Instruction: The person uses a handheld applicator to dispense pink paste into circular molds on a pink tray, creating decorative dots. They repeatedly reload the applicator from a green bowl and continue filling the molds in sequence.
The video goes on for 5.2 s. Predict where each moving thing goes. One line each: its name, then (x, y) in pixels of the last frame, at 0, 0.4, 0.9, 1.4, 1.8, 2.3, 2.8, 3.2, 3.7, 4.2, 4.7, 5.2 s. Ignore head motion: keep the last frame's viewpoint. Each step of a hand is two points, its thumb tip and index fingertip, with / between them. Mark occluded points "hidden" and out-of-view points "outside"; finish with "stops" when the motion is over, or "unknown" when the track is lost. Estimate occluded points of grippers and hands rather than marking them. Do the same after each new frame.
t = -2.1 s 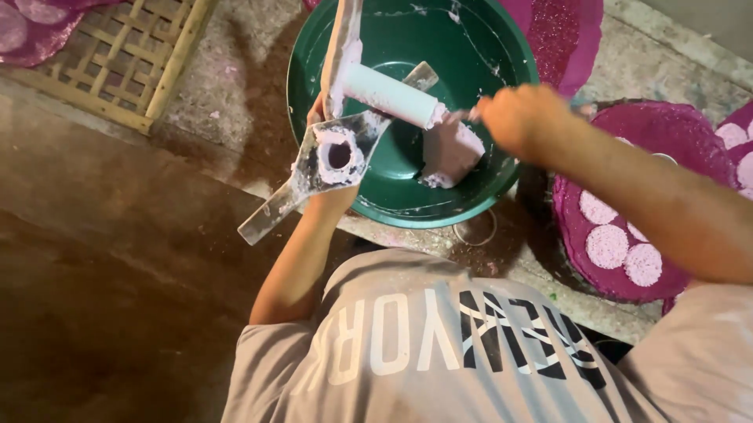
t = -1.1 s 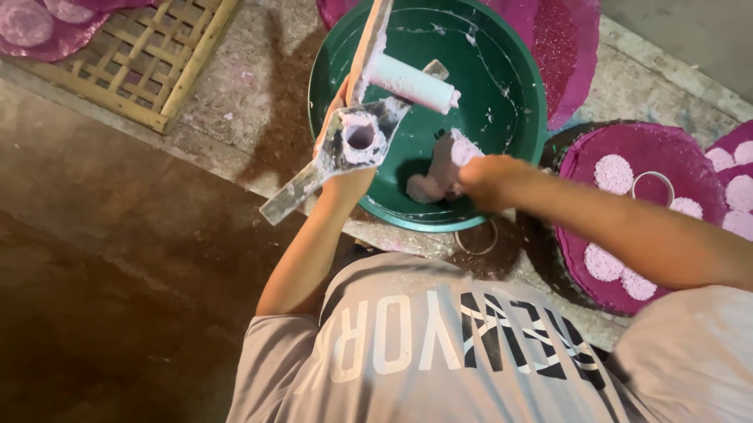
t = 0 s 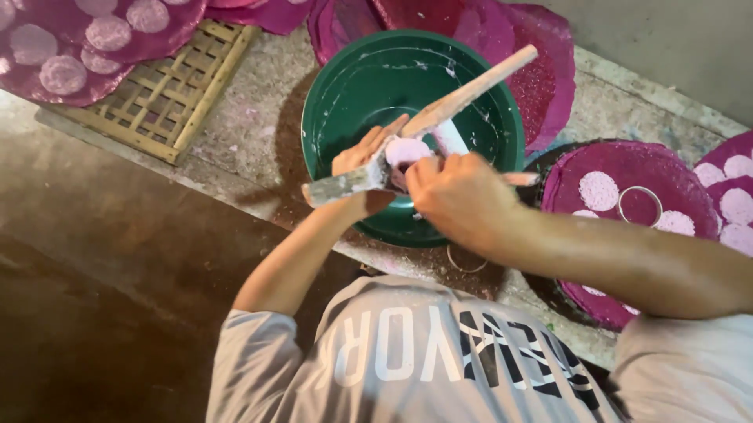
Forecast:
press barrel with brass nozzle and flat handles: (382, 172) (360, 172) (364, 178) (350, 157) (377, 161) (369, 146) (384, 125) (336, 91) (514, 234) (589, 269) (718, 268) (711, 247)
wooden-handled plunger with white piston: (441, 114) (423, 110) (430, 121) (392, 92) (437, 101) (412, 56) (401, 40) (367, 33) (700, 237) (675, 298) outside outside
wooden-handled spatula: (471, 177) (473, 157) (466, 173) (488, 163) (467, 171) (410, 114) (434, 144) (461, 182) (511, 167) stops
round pink mesh tray: (632, 233) (632, 233) (632, 233) (632, 233) (632, 233) (632, 233) (632, 233) (632, 233) (632, 233) (632, 233) (583, 213) (579, 213)
left hand: (409, 181)/(409, 128) (399, 167)/(390, 122) (394, 181)/(387, 116) (386, 151)/(364, 94) (411, 168)/(407, 101) (389, 129)/(356, 85) (395, 120)/(381, 78) (366, 113)/(363, 94) (529, 268)/(545, 233) (588, 302)/(613, 271) (534, 140)/(528, 134) (482, 218)/(468, 204)
right hand: (433, 184)/(439, 177) (513, 171)/(505, 165) (491, 191)/(487, 183) (520, 175)/(499, 165) (429, 182)/(432, 167) (449, 167)/(431, 113) (446, 161)/(440, 136) (482, 190)/(472, 182) (688, 248)/(717, 173) (665, 330)/(710, 249) (721, 369)/(673, 308) (721, 338)/(669, 286)

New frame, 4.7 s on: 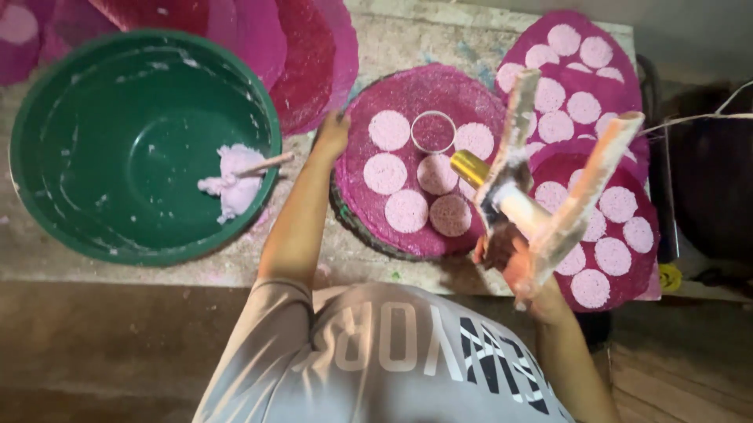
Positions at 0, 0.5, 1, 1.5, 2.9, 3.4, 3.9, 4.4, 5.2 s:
press barrel with brass nozzle and flat handles: (499, 188) (492, 169) (411, 213) (446, 184) (408, 162) (415, 158) (419, 146) (528, 174) (543, 189)
wooden-handled plunger with white piston: (559, 235) (546, 207) (462, 203) (493, 167) (436, 151) (443, 148) (462, 155) (560, 207) (577, 219)
metal ring mold: (433, 132) (433, 132) (433, 132) (433, 132) (433, 132) (433, 132) (433, 132) (405, 167) (317, 171)
left hand: (350, 112)/(345, 107) (339, 208)/(325, 198) (352, 135)/(410, 125) (390, 116)/(413, 85) (360, 76)/(373, 76) (370, 76)/(388, 74) (391, 114)/(391, 97) (425, 192)/(392, 141) (329, 206)/(298, 150)
right hand: (520, 288)/(488, 236) (517, 256)/(482, 216) (500, 238)/(439, 249) (535, 199)/(496, 213) (457, 175)/(451, 209) (470, 169)/(466, 207) (473, 195)/(456, 180) (550, 250)/(525, 214) (567, 270)/(537, 234)

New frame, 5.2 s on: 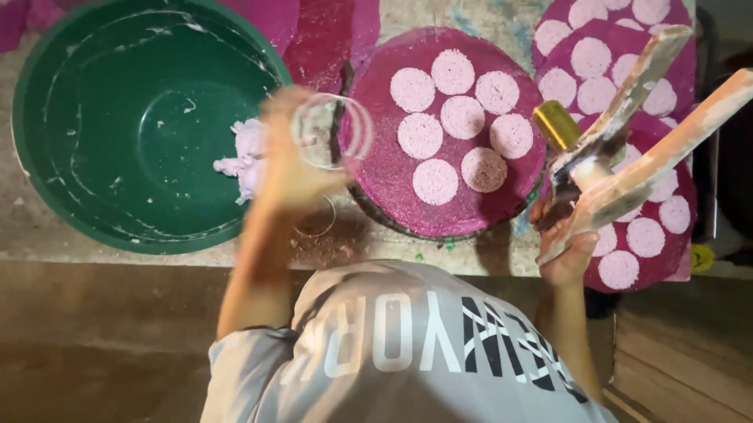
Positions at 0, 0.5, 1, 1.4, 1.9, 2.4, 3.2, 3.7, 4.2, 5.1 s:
press barrel with brass nozzle and flat handles: (579, 159) (560, 173) (502, 159) (413, 198) (386, 177) (411, 167) (443, 148) (513, 163) (541, 166) (386, 174)
wooden-handled plunger with white piston: (614, 194) (594, 203) (541, 177) (446, 172) (406, 153) (434, 146) (477, 140) (557, 180) (585, 185) (403, 151)
metal ring mold: (333, 132) (372, 114) (380, 176) stops
round pink mesh tray: (445, 133) (445, 133) (442, 143) (442, 150) stops
left hand: (342, 169)/(309, 105) (374, 119)/(344, 71) (360, 202)/(346, 171) (310, 103)/(375, 93) (288, 109)/(319, 113) (299, 108)/(350, 91) (379, 186)/(376, 150) (388, 181)/(387, 150) (206, 160)/(215, 130) (299, 112)/(323, 120)
right hand: (596, 247)/(565, 207) (575, 255)/(551, 211) (546, 226)/(507, 206) (482, 184)/(464, 225) (437, 156)/(456, 202) (472, 158)/(474, 198) (502, 178)/(468, 185) (566, 222)/(498, 193) (583, 227)/(521, 199) (432, 153)/(454, 198)

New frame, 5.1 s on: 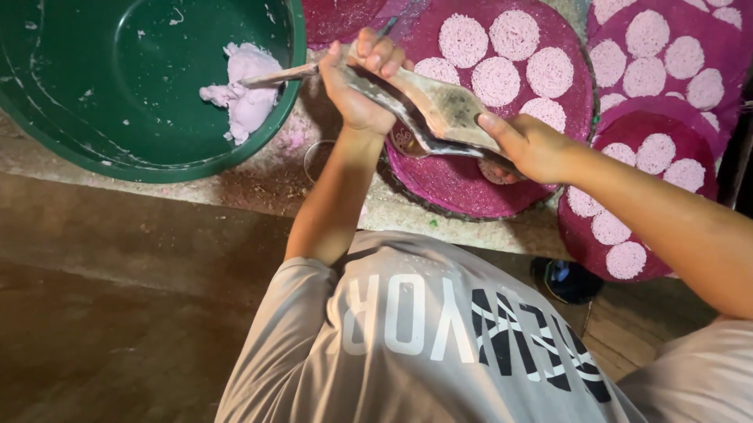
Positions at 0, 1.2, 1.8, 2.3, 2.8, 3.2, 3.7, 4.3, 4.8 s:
press barrel with brass nozzle and flat handles: (426, 135) (427, 117) (493, 117) (620, 176) (503, 245) (391, 363) (40, 311) (7, 234) outside
wooden-handled plunger with white piston: (451, 110) (447, 95) (534, 105) (648, 189) (521, 241) (425, 395) (210, 279) outside outside
wooden-handled spatula: (268, 80) (268, 80) (268, 80) (268, 80) (268, 80) (268, 80) (268, 80) (192, 121) (197, 176)
metal ring mold: (412, 134) (412, 134) (409, 133) (447, 178) (456, 177) (463, 177) (470, 176) stops
left hand: (333, 46)/(361, 60) (342, 16)/(367, 33) (415, 149)/(391, 81) (449, 212)/(447, 140) (484, 249)/(518, 195) (365, 342)/(373, 332) (80, 343)/(118, 300) (40, 200)/outside outside
right hand: (484, 116)/(496, 170) (484, 101)/(492, 143) (553, 164)/(502, 159) (643, 232)/(581, 215) (535, 302)/(544, 264) (479, 401)/(453, 325) (261, 245)/(254, 231) (209, 140)/(194, 126) (196, 184)/(193, 176)

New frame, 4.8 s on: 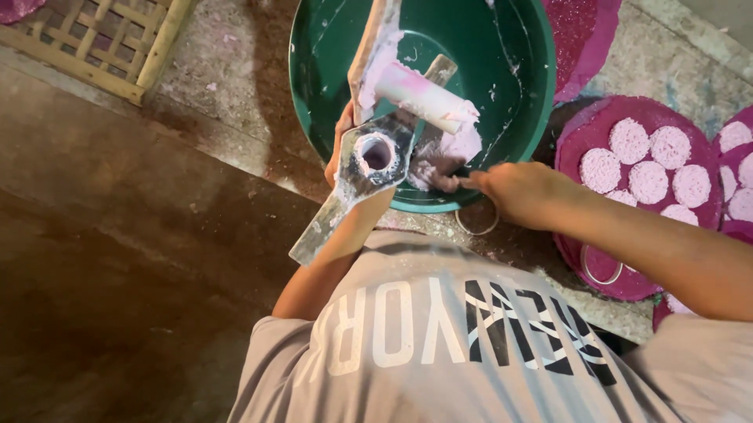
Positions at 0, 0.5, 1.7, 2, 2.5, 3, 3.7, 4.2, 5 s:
press barrel with brass nozzle and flat handles: (375, 155) (424, 154) (382, 100) (384, 97) (429, 154) (426, 143) (424, 97) (422, 79) (709, 282)
wooden-handled plunger with white piston: (384, 75) (490, 87) (412, 1) (416, 11) (501, 109) (499, 95) (475, 2) (484, 14) outside
wooden-handled spatula: (461, 182) (491, 146) (467, 134) (452, 156) (526, 168) (513, 164) (499, 136) (525, 183) (540, 142)
left hand: (399, 136)/(358, 101) (435, 161)/(431, 92) (404, 108)/(392, 62) (396, 95)/(384, 45) (456, 163)/(452, 104) (440, 162)/(450, 93) (443, 101)/(431, 36) (448, 112)/(447, 70) (715, 307)/outside
right hand: (489, 188)/(475, 181) (514, 158)/(498, 147) (494, 171)/(482, 142) (479, 183)/(471, 156) (493, 183)/(489, 169) (480, 173)/(483, 165) (512, 173)/(508, 138) (558, 183)/(556, 152) outside

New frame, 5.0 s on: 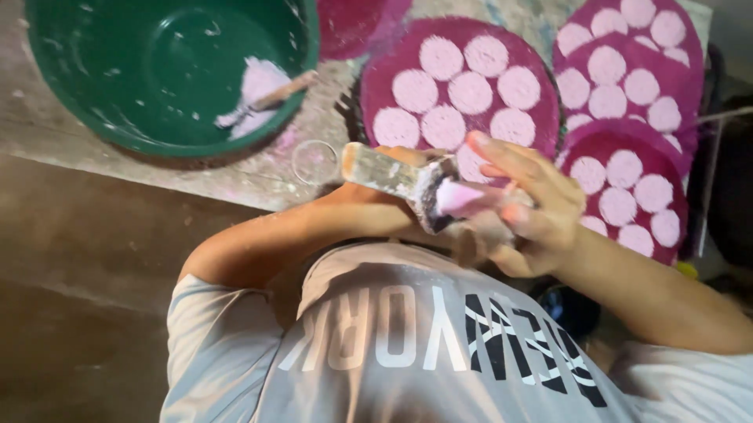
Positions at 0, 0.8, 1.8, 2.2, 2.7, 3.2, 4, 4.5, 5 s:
press barrel with brass nozzle and flat handles: (435, 194) (464, 174) (443, 149) (431, 161) (445, 157) (464, 154) (561, 139) outside outside
wooden-handled plunger with white piston: (500, 217) (507, 143) (474, 138) (462, 148) (471, 140) (518, 151) (601, 159) outside outside
metal ring mold: (429, 218) (429, 218) (429, 218) (429, 218) (429, 218) (429, 218) (388, 158) (306, 170) (328, 156)
round pink mesh tray: (459, 112) (459, 112) (459, 112) (459, 112) (459, 112) (459, 112) (459, 112) (459, 112) (493, 84)
left hand: (451, 216)/(468, 180) (394, 111)/(424, 72) (382, 83)/(395, 81) (373, 87)/(383, 87) (380, 79)/(396, 78) (416, 181)/(398, 137) (405, 192)/(380, 135) (321, 187)/(286, 149) (361, 113)/(365, 91)
right hand: (475, 227)/(507, 196) (546, 178)/(510, 216) (507, 161)/(498, 189) (499, 171)/(497, 219) (504, 163)/(506, 206) (539, 219)/(494, 190) (597, 212)/(554, 172) outside (565, 52)/(571, 40)

